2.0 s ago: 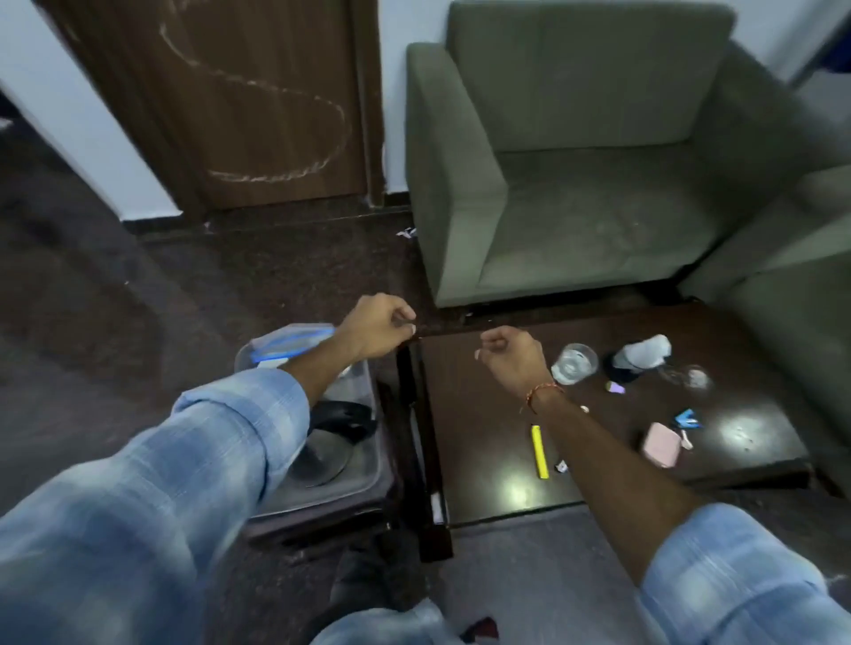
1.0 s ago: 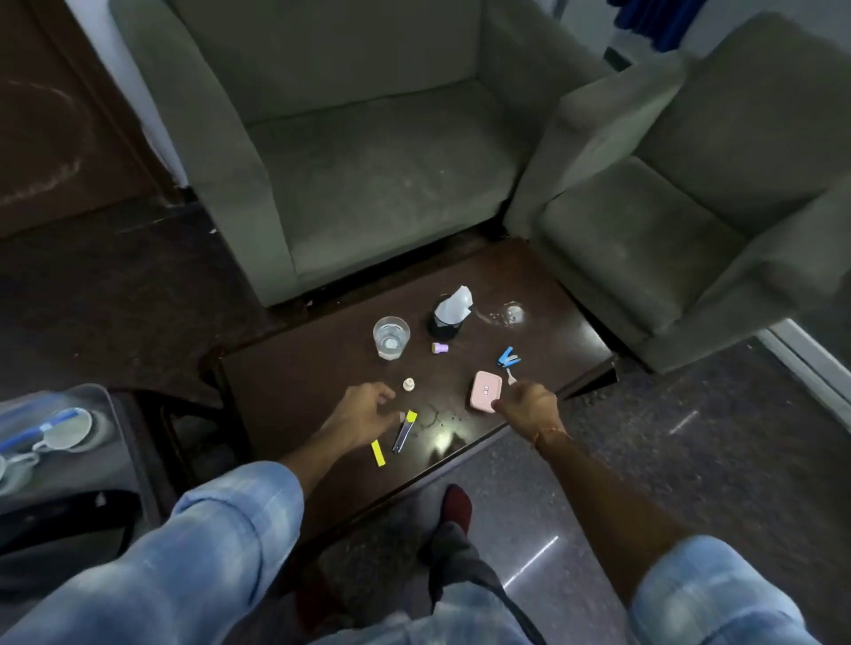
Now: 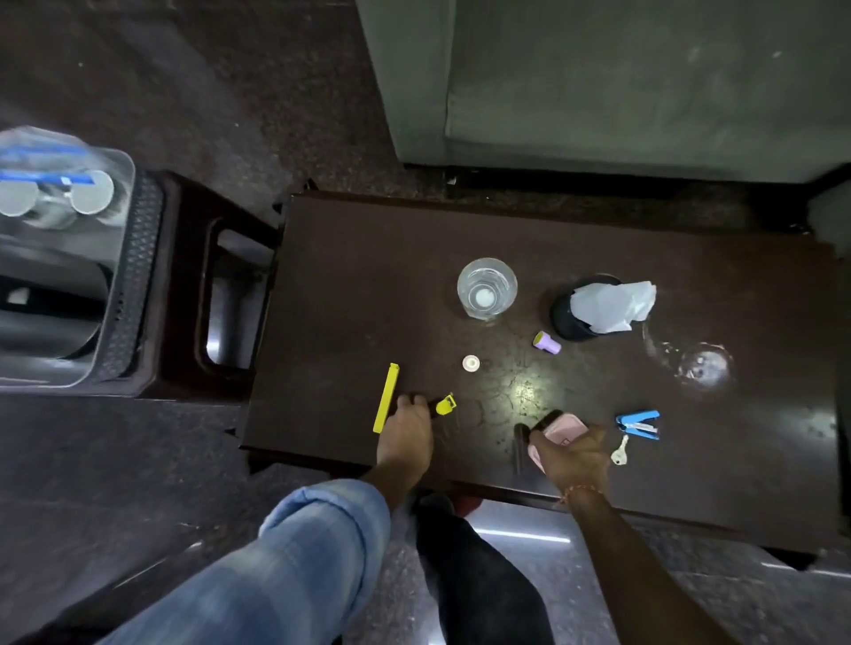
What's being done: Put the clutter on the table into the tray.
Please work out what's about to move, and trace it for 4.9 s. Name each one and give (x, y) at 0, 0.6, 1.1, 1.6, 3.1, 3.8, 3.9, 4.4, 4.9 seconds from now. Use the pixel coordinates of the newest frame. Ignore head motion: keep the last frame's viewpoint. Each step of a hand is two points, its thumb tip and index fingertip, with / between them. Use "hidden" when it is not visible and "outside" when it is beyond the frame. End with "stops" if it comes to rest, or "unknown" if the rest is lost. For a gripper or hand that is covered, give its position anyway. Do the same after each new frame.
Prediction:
pink box: (558, 435) (482, 406) (154, 344) outside (74, 229) (78, 232) (76, 233) (85, 232) (85, 232)
small case with yellow cap: (440, 406) (343, 395) (28, 390) outside (61, 255) (69, 255) (59, 251) (41, 245) (41, 245)
left hand: (425, 417)/(421, 403) (284, 429)/(291, 426) outside outside outside (5, 236)/(26, 237) outside/(16, 234) outside (48, 201)/(72, 209)
right hand: (529, 430)/(584, 433) (444, 454)/(487, 406) (108, 409)/(146, 331) outside (35, 236)/(59, 203) (55, 229)/(78, 237) (52, 229)/(72, 228) (31, 204)/(55, 195) (170, 346)/(197, 352)

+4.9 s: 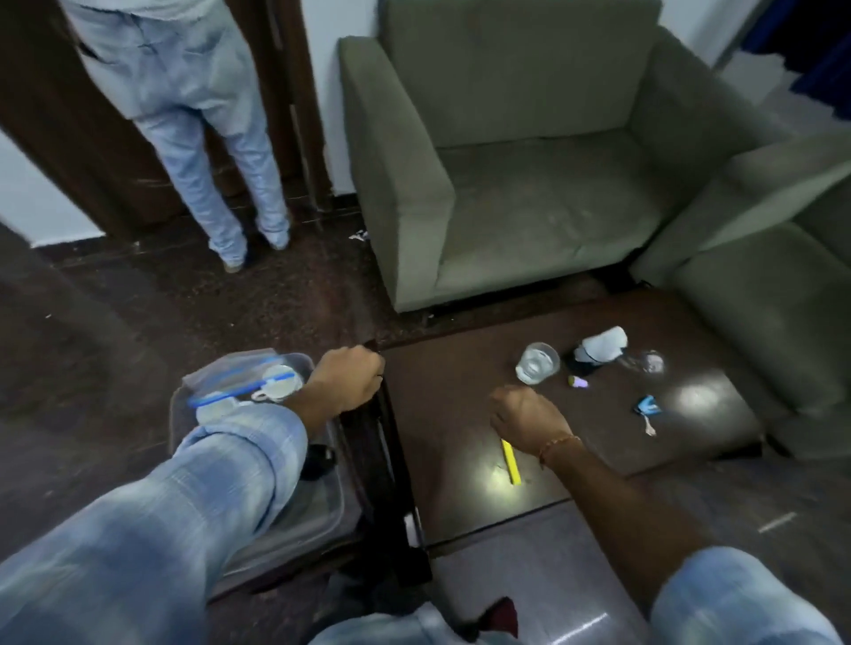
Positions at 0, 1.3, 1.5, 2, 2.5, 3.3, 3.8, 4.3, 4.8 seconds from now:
small round cream object: (547, 410) (547, 410) (546, 410) (543, 411) (470, 410) (199, 411) (197, 422) (210, 444) (186, 429)
small purple object: (577, 382) (577, 382) (571, 383) (586, 390) (565, 404) (315, 382) (272, 394) (275, 416) (276, 416)
left hand: (384, 374)/(380, 378) (564, 421)/(554, 398) (557, 422)/(551, 401) (544, 415)/(541, 403) (469, 413)/(472, 398) (206, 421)/(208, 415) (193, 426)/(203, 422) (203, 451)/(215, 432) (176, 437)/(184, 433)
right hand: (498, 415)/(503, 416) (599, 395)/(594, 382) (585, 397)/(572, 377) (597, 395)/(590, 390) (562, 404)/(571, 414) (304, 385)/(320, 385) (260, 396)/(269, 394) (261, 417)/(276, 406) (292, 393)/(308, 384)

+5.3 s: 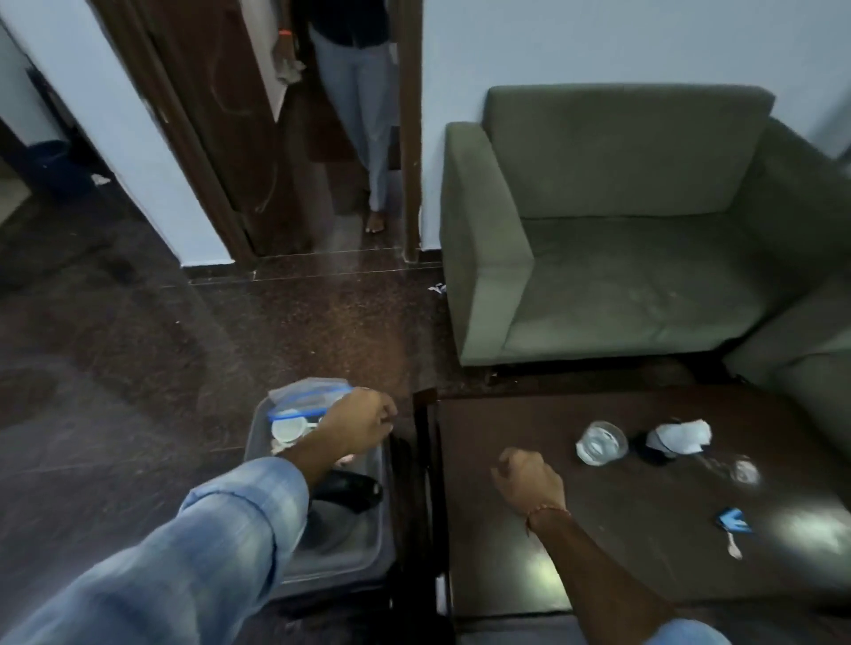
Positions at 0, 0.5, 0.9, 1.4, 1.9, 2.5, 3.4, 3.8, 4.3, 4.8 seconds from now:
long yellow stick: (562, 543) (562, 543) (562, 543) (563, 538) (568, 549) (562, 528) (280, 429) (268, 431) (290, 460) (298, 453)
small blue stapler: (733, 520) (733, 520) (733, 520) (728, 523) (719, 516) (714, 530) (401, 417) (359, 432) (349, 449) (344, 450)
left hand: (393, 426)/(398, 417) (565, 513)/(566, 504) (652, 540)/(648, 535) (599, 547)/(561, 524) (571, 540)/(561, 543) (577, 542)/(556, 531) (277, 440)/(270, 433) (254, 435)/(261, 430) (264, 456)/(268, 452) (268, 457)/(280, 453)
right hand: (498, 472)/(504, 469) (703, 583)/(698, 579) (799, 586)/(792, 583) (755, 535)/(744, 511) (744, 522)/(732, 503) (726, 541)/(718, 515) (400, 430)/(404, 411) (356, 441)/(358, 423) (341, 451)/(349, 437) (339, 450)/(347, 431)

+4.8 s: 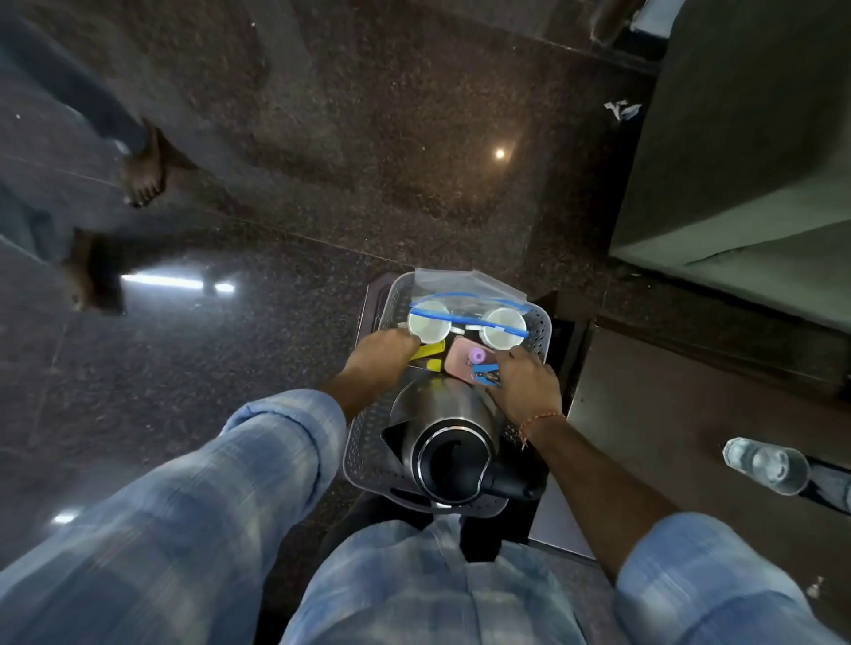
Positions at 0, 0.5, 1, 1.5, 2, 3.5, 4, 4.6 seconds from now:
small silver key: (814, 588) (814, 588) (814, 588) (814, 588) (814, 588) (752, 537) (564, 418) (474, 380)
left hand: (397, 355)/(409, 349) (443, 359)/(440, 357) (674, 427)/(669, 416) outside (846, 636)/(836, 624) (740, 575)/(713, 552) (564, 499)/(546, 466) (489, 439)/(466, 409)
right hand: (485, 382)/(497, 355) (544, 402)/(562, 379) (769, 561)/(771, 548) outside outside (768, 553)/(762, 550) (585, 430)/(574, 420) (486, 378)/(483, 369)

